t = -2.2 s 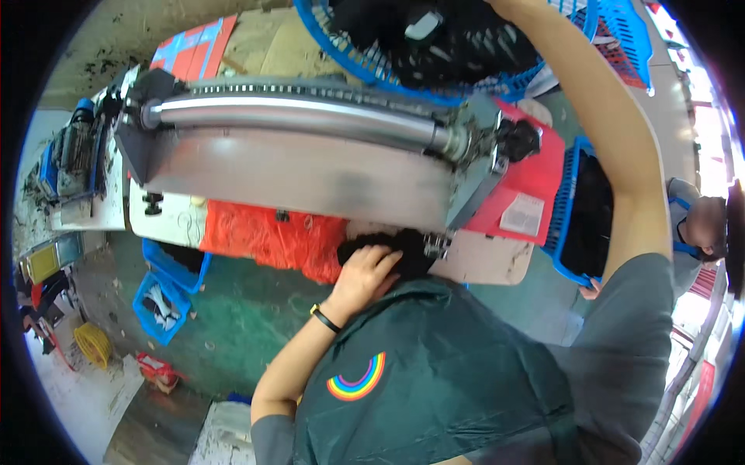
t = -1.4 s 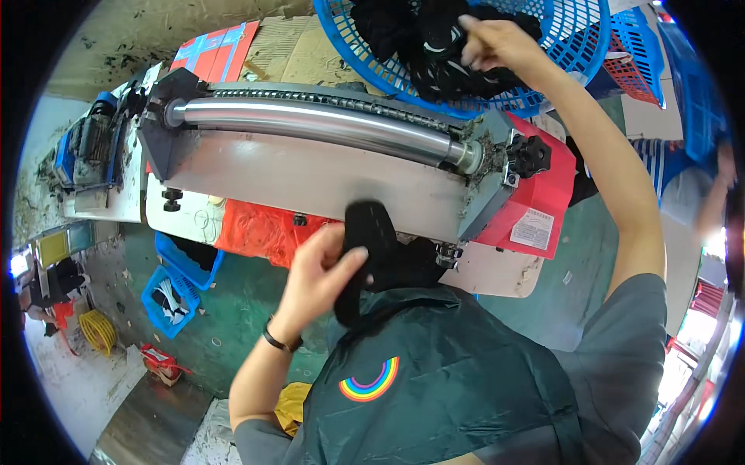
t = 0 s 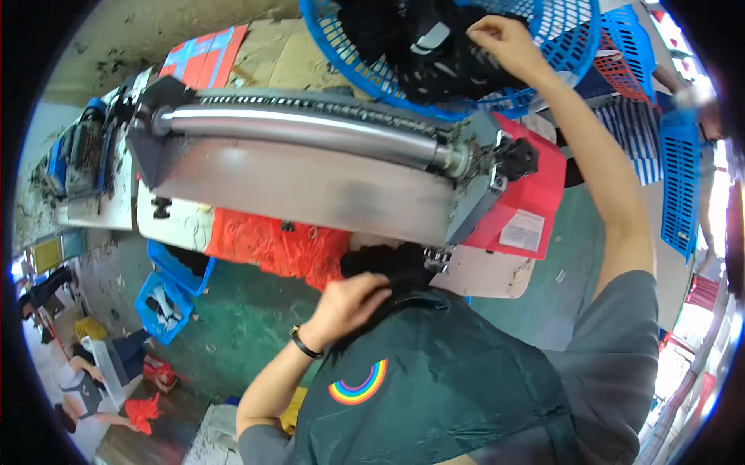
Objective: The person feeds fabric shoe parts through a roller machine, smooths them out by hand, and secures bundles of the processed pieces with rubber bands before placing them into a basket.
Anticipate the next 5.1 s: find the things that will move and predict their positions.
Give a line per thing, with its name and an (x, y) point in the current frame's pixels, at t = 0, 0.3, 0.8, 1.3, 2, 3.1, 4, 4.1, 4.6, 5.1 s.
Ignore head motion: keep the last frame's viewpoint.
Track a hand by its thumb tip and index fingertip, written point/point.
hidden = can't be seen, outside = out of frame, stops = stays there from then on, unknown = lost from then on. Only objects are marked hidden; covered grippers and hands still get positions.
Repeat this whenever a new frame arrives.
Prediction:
black fabric shoe part: (390, 285) (358, 217) (432, 24) (425, 17) hidden hidden hidden hidden hidden hidden
black fabric shoe part: hidden hidden hidden (394, 288) (378, 95) (425, 32) (425, 32) (425, 32) hidden hidden
black fabric shoe part: hidden hidden hidden hidden hidden (393, 277) (454, 18) outside (433, 18) hidden
black fabric shoe part: hidden hidden hidden hidden hidden hidden hidden hidden (372, 273) (354, 165)
left hand: (387, 296)/(384, 283) (355, 198)/(342, 203) (394, 274)/(389, 250) (391, 301)/(390, 287) (364, 254)/(357, 239) (395, 282)/(392, 266) (396, 277)/(388, 251) (395, 281)/(389, 256) (370, 282)/(357, 266) (324, 196)/(314, 188)
right hand: (471, 34)/(469, 30) (363, 110)/(376, 127) outside (442, 27)/(452, 27) (394, 47)/(385, 33) (478, 41)/(476, 40) outside outside (466, 18)/(470, 34) (364, 111)/(363, 105)

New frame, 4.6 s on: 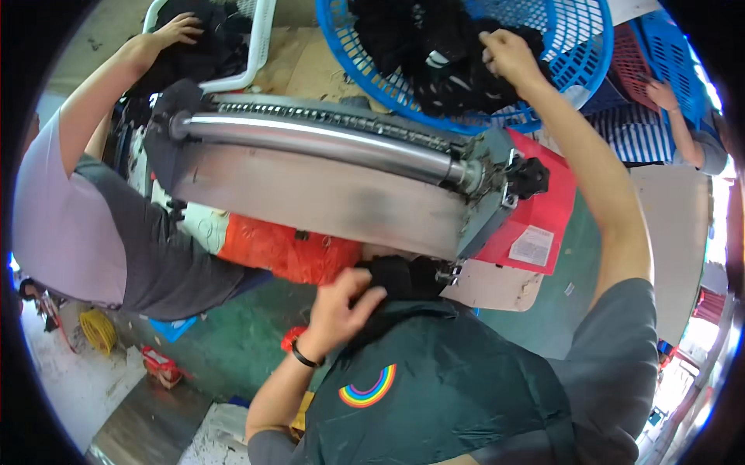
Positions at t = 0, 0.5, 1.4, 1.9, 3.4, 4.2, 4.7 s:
black fabric shoe part: (382, 285) (366, 180) (442, 26) (443, 45) hidden hidden hidden
black fabric shoe part: hidden hidden (403, 279) (367, 242) (436, 40) (436, 40) hidden
black fabric shoe part: hidden hidden hidden hidden (350, 256) (450, 9) (447, 29)
left hand: (379, 293)/(368, 278) (337, 210)/(328, 201) (406, 296)/(406, 282) (373, 236)/(370, 238) (355, 250)/(362, 248) (404, 298)/(405, 274) (407, 304)/(407, 294)
right hand: (477, 33)/(481, 49) (377, 127)/(376, 120) (455, 59)/(455, 44) (407, 105)/(414, 114) (407, 75)/(413, 103) outside (489, 33)/(494, 35)

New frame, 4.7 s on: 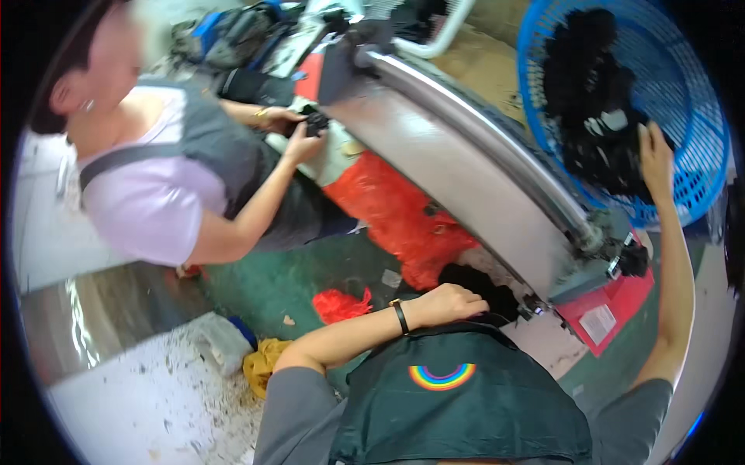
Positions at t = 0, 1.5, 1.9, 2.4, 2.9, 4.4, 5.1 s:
black fabric shoe part: (477, 305) (604, 131) (605, 120) (605, 105) (605, 105) hidden hidden
black fabric shoe part: hidden hidden (475, 291) (478, 302) (501, 229) hidden (625, 114)
black fabric shoe part: hidden hidden hidden hidden hidden (473, 298) (512, 203)
left hand: (476, 317)/(481, 309) (458, 284)/(460, 275) (474, 306)/(487, 284) (474, 319)/(481, 311) (495, 225)/(493, 214) (469, 306)/(474, 292) (491, 208)/(487, 193)
right hand: (642, 125)/(644, 127) (624, 133)/(628, 125) (674, 139)/(665, 162) (674, 157)/(669, 174) (542, 147)/(539, 170) (643, 145)/(642, 168) (537, 160)/(532, 161)

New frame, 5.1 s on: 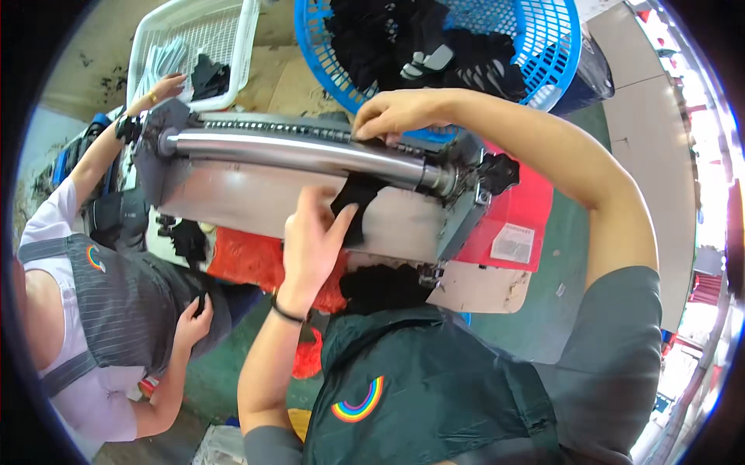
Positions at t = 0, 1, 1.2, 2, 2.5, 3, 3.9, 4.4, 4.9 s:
black fabric shoe part: hidden hidden (391, 287) (355, 233) (382, 63) hidden hidden (433, 42) (433, 42)
black fabric shoe part: hidden hidden hidden hidden hidden hidden (381, 292) (361, 193) (452, 1)
left hand: (341, 208)/(330, 196) (380, 299)/(375, 284) (394, 296)/(392, 272) (361, 226)/(354, 220) (341, 293)/(334, 283) (378, 302)/(378, 288) (371, 301)/(365, 292) (344, 207)/(332, 207) (320, 289)/(317, 285)
right hand: (360, 138)/(360, 141) (515, 47)/(514, 62) (544, 72)/(545, 96) (389, 92)/(393, 114) (410, 33)/(402, 21) (465, 43)/(474, 41) (509, 62)/(507, 75) (361, 142)/(362, 146) outside

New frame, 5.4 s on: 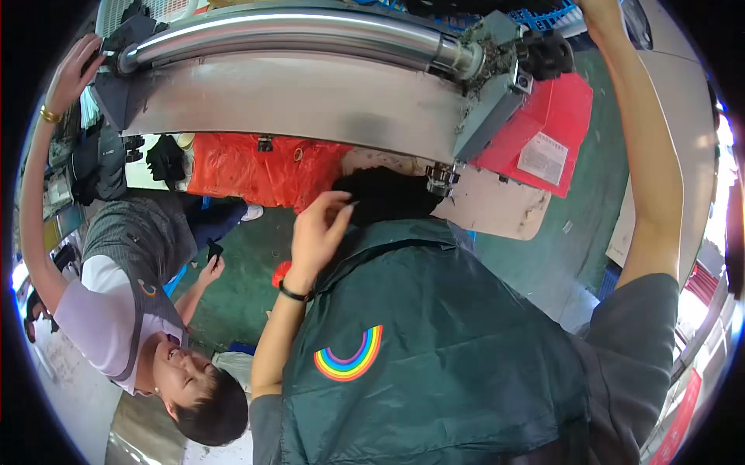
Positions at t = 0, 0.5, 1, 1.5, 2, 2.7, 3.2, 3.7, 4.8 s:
black fabric shoe part: (384, 195) (390, 198) (331, 176) (358, 115) outside hidden hidden hidden hidden
black fabric shoe part: hidden hidden hidden hidden hidden (390, 197) (395, 195) (400, 195) (352, 182)
left hand: (348, 208)/(345, 197) (397, 209)/(397, 201) (325, 177)/(325, 163) (354, 108)/(350, 107) (315, 191)/(309, 180) (400, 216)/(403, 194) (409, 207)/(414, 200) (382, 203)/(396, 177) (355, 187)/(349, 141)
right hand: outside (634, 59)/(631, 80) outside (356, 2)/(379, 34) unknown

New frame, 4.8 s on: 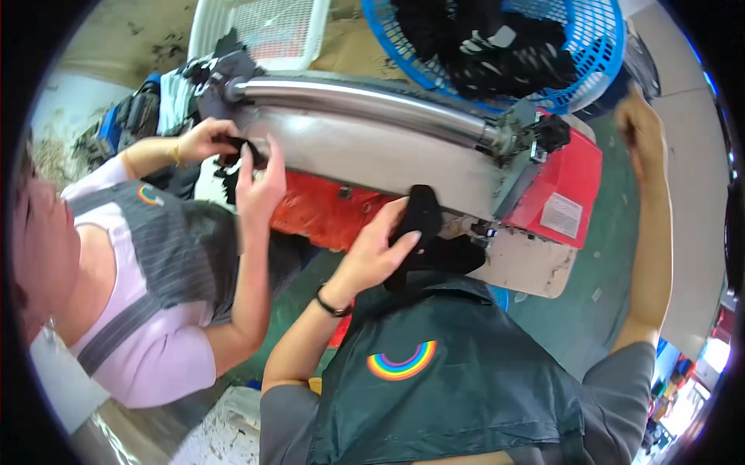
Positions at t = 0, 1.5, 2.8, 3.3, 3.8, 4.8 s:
black fabric shoe part: hidden (445, 251) (445, 62) (500, 17) (498, 21) (493, 32)
black fabric shoe part: hidden hidden hidden (442, 256) (441, 247) (518, 22)
left hand: (419, 234)/(416, 199) (426, 253)/(429, 238) (394, 241)/(387, 228) (440, 264)/(446, 243) (438, 259)/(440, 251) (433, 262)/(442, 245)
right hand: (627, 92)/(624, 120) (624, 70)/(618, 89) (458, 37)/(452, 25) (520, 41)/(518, 24) (605, 95)/(599, 88) outside

